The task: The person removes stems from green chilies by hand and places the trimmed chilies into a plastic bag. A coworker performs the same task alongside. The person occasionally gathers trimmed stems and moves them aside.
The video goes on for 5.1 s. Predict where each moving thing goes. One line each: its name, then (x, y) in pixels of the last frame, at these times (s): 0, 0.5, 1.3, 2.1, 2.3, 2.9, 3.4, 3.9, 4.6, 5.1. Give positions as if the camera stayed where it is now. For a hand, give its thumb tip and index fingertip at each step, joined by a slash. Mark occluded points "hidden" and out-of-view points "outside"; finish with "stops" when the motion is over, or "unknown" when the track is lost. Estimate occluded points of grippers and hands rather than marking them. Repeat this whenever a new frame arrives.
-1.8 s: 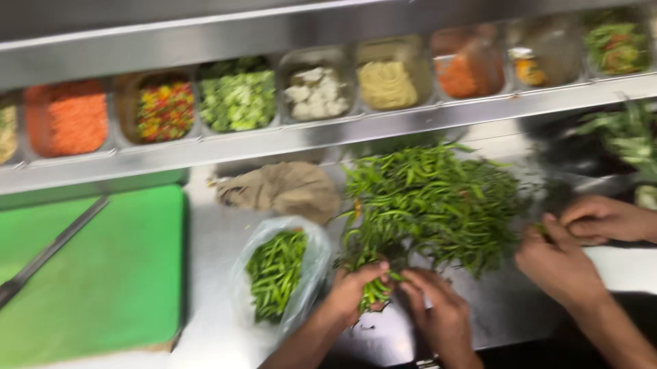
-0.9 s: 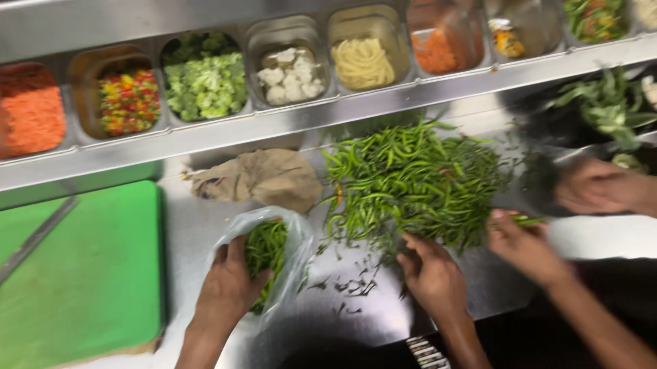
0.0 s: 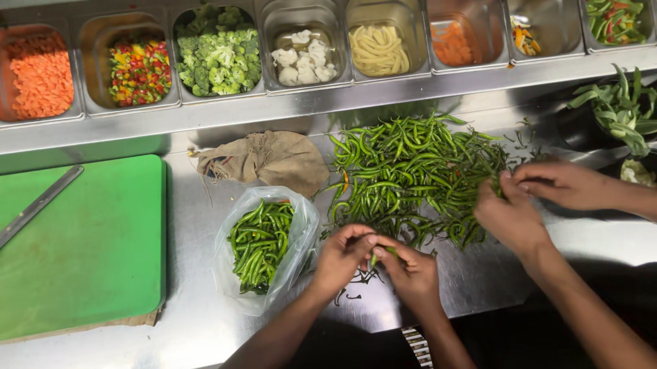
handful of green chilies: (376, 255) (360, 251) (352, 268) (348, 265) (344, 275) (338, 272) (340, 268) (336, 268) stops
left hand: (371, 237)/(373, 234) (351, 236)/(353, 238) (349, 251)/(357, 255) (349, 243)/(358, 254) (346, 253)/(353, 259) (344, 252)/(350, 255) (339, 246)/(351, 249) (335, 253)/(339, 254) (333, 245)/(339, 253) (331, 246)/(337, 250)
right hand: (380, 251)/(379, 236) (364, 271)/(363, 268) (354, 287)/(357, 281) (353, 274)/(353, 269) (357, 258)/(355, 246) (367, 230)/(361, 220) (363, 238)/(363, 232) (365, 234)/(356, 222) (359, 229)/(358, 221) (362, 235)/(357, 228)

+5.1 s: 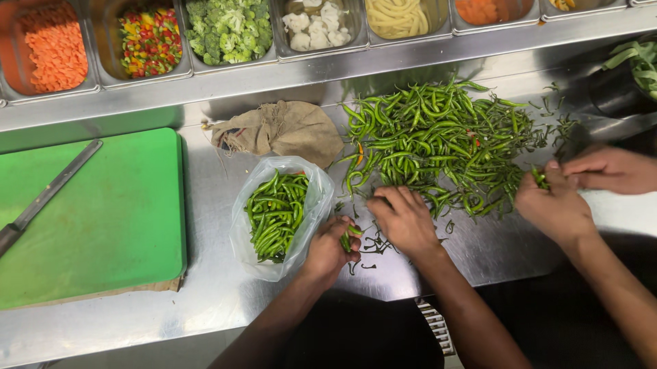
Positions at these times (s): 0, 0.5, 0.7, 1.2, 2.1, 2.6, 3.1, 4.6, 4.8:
handful of green chilies: (349, 238) (363, 239) (359, 234) (346, 241) (349, 239) (353, 249) (348, 237) (340, 231) (343, 245)
left hand: (345, 220)/(351, 224) (360, 220)/(371, 226) (357, 216)/(363, 223) (348, 224)/(358, 220) (350, 215)/(358, 221) (353, 233)/(359, 219) (356, 223)/(359, 216) (355, 220)/(356, 218) (353, 226)/(359, 230)
right hand: (377, 209)/(371, 201) (376, 221)/(375, 215) (373, 228)/(366, 226) (365, 201)/(373, 182) (365, 228)/(365, 223) (365, 185)/(348, 171) (378, 213)/(374, 199) (369, 231)/(370, 227) (370, 240)/(367, 238)

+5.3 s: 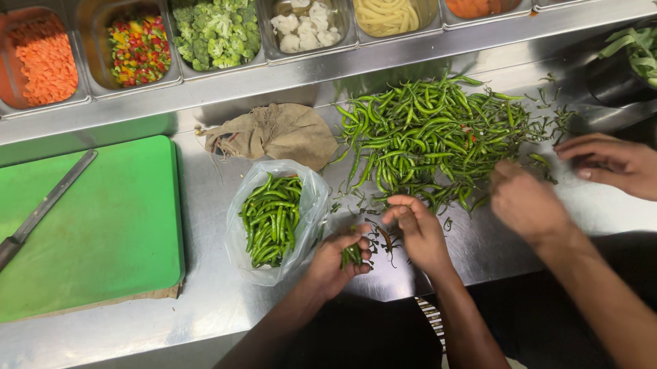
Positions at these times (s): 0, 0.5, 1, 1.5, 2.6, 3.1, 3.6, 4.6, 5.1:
handful of green chilies: (351, 254) (354, 250) (346, 243) (351, 246) (345, 245) (350, 252) (343, 234) (350, 241) (346, 234)
left hand: (357, 234)/(365, 230) (357, 228)/(366, 234) (343, 223)/(349, 225) (352, 227)/(358, 233) (344, 222)/(353, 231) (357, 236)/(364, 236) (350, 222)/(352, 222) stops
right hand: (400, 208)/(389, 197) (368, 247)/(364, 238) (383, 251)/(388, 236) (368, 257)/(367, 245) (360, 247)/(363, 243) (380, 174)/(369, 163) (367, 231)/(367, 220) (377, 196)/(379, 185) (364, 231)/(360, 218)

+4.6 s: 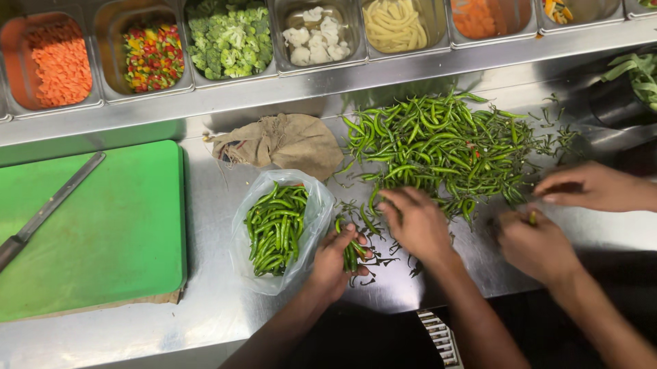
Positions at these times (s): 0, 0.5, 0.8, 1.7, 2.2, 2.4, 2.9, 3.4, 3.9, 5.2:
handful of green chilies: (351, 251) (348, 244) (345, 244) (355, 259) (352, 260) (345, 260) (348, 253) (346, 263) (351, 260) (357, 267)
left hand: (350, 226)/(355, 234) (352, 230)/(357, 229) (350, 227)/(356, 228) (363, 240)/(369, 243) (353, 238)/(360, 246) (347, 238)/(352, 244) (354, 236)/(355, 233) (349, 238)/(352, 242) (356, 238)/(356, 240) (369, 243)/(372, 252)
right hand: (380, 207)/(382, 196) (366, 241)/(362, 229) (368, 256)/(367, 252) (390, 227)/(390, 221) (371, 261)/(373, 251) (403, 229)/(397, 215) (378, 241)/(381, 235) (424, 215)/(429, 194) (430, 209)/(431, 195) (386, 278)/(381, 261)

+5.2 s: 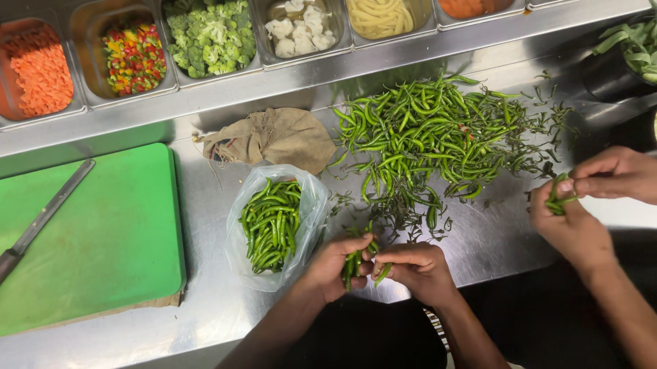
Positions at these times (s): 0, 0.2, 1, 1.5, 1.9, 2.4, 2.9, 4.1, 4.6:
handful of green chilies: (356, 258) (351, 248) (347, 241) (337, 242) (351, 251) (357, 258) (355, 259) (345, 229) (348, 244)
left hand: (366, 234)/(370, 243) (360, 230)/(358, 234) (361, 237)/(359, 230) (346, 226)/(351, 231) (362, 233)/(363, 239) (368, 238)/(373, 246) (365, 247)/(368, 251) (361, 224)/(359, 221) (358, 228)/(359, 237)
right hand: (386, 267)/(379, 251) (386, 248)/(381, 235) (382, 237)/(380, 231) (380, 247)/(376, 240) (417, 209)/(420, 194) (399, 215)/(394, 207) (380, 273)/(379, 265) (383, 235)/(385, 226) (395, 206)/(385, 191)

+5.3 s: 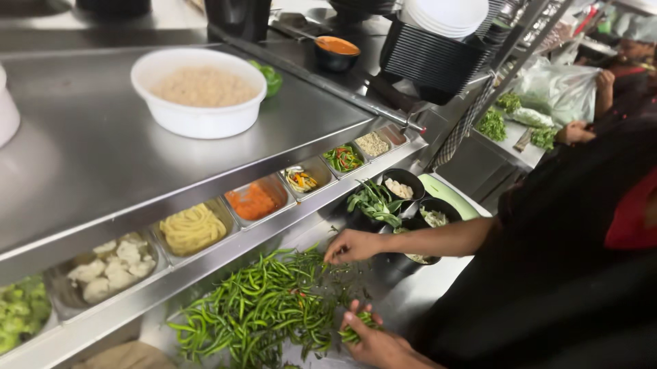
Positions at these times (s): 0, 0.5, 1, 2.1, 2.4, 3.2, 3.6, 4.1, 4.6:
pile of green chilies: (262, 305) (262, 305) (262, 305) (262, 305) (257, 303) (263, 309) (261, 317) stops
right hand: (359, 311)/(361, 308) outside outside/(277, 364) outside (228, 334)/(236, 290) (265, 356)/(259, 334) (276, 364)/(262, 352) outside outside

